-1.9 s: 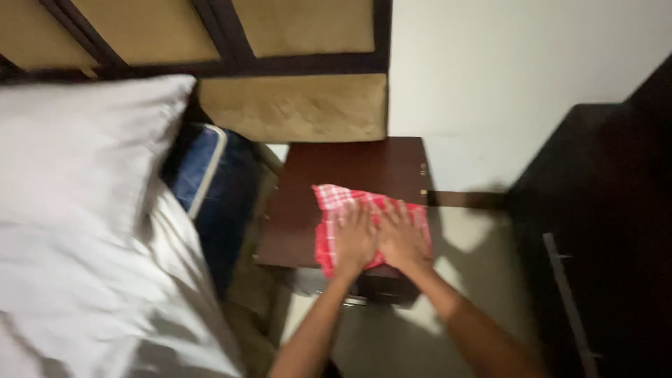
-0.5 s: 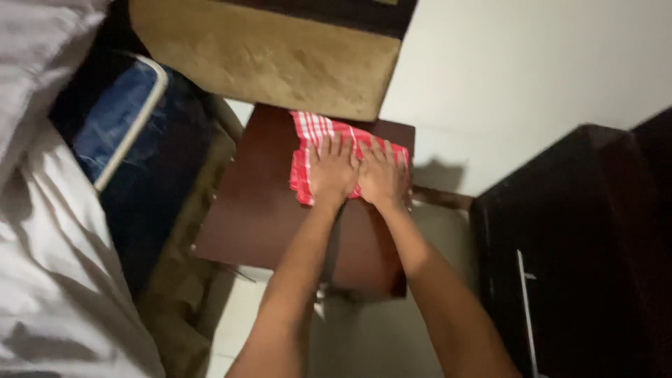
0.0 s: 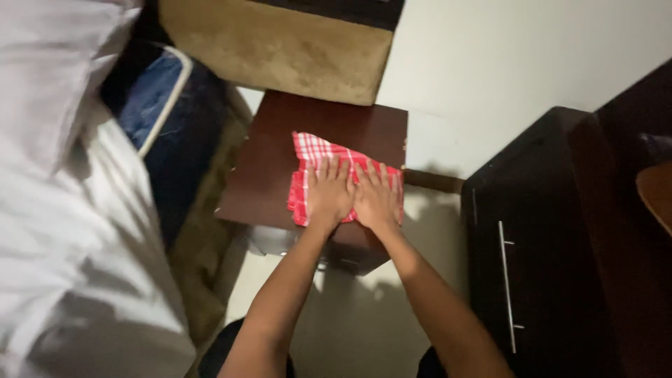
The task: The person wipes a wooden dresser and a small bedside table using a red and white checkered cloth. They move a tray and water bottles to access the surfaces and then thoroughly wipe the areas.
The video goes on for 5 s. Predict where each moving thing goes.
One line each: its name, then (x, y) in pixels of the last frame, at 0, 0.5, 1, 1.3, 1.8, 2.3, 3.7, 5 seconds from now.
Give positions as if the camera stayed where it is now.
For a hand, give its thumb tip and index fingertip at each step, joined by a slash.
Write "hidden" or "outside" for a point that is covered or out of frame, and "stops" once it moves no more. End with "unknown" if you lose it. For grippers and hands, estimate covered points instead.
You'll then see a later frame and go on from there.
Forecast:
red and white checkered cloth: (343, 186) (350, 215) (345, 182) (344, 159) (345, 135) (344, 146) (357, 150) (360, 155)
left hand: (352, 179)/(344, 160) (356, 211)/(348, 189) (351, 176)/(343, 157) (350, 154)/(343, 136) (352, 133)/(347, 116) (351, 145)/(344, 126) (364, 147)/(357, 129) (368, 152)/(360, 133)
right hand: (357, 184)/(358, 163) (362, 217)/(364, 193) (356, 182)/(356, 160) (355, 158)/(357, 139) (360, 138)/(358, 121) (359, 149)/(360, 130) (369, 150)/(369, 132) (374, 156)/(376, 138)

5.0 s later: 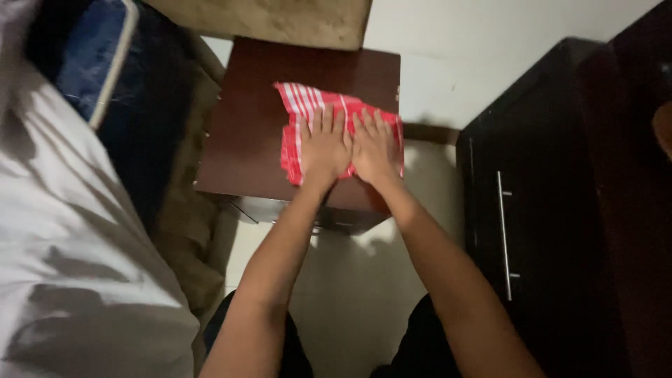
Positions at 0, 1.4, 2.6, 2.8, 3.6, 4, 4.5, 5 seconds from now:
red and white checkered cloth: (340, 138) (341, 115) (354, 112) (348, 127) (330, 174) (303, 165) (299, 125) (296, 100)
left hand: (348, 135)/(339, 112) (356, 110)/(340, 89) (356, 106)/(347, 85) (355, 121)/(345, 101) (337, 173)/(329, 148) (308, 164)/(301, 141) (306, 119)/(298, 99) (303, 94)/(295, 76)
right hand: (356, 139)/(357, 118) (362, 109)/(355, 89) (362, 107)/(363, 85) (361, 122)/(362, 101) (343, 177)/(348, 151) (314, 166)/(318, 141) (309, 120)/(314, 100) (310, 98)/(312, 77)

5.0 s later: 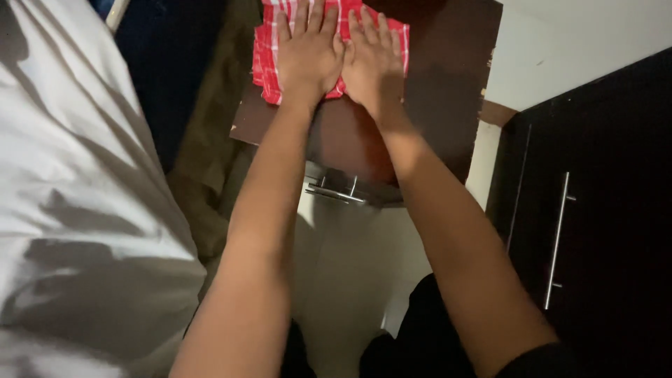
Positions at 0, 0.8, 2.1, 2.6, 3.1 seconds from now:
red and white checkered cloth: (329, 44) (324, 99) (343, 72) (337, 60) (333, 61)
left hand: (339, 37)/(331, 7) (336, 101)/(328, 68) (357, 65)/(354, 41) (352, 51)/(340, 54) (337, 56)/(327, 60)
right hand: (348, 43)/(354, 10) (344, 106)/(350, 74) (362, 75)/(372, 46) unknown

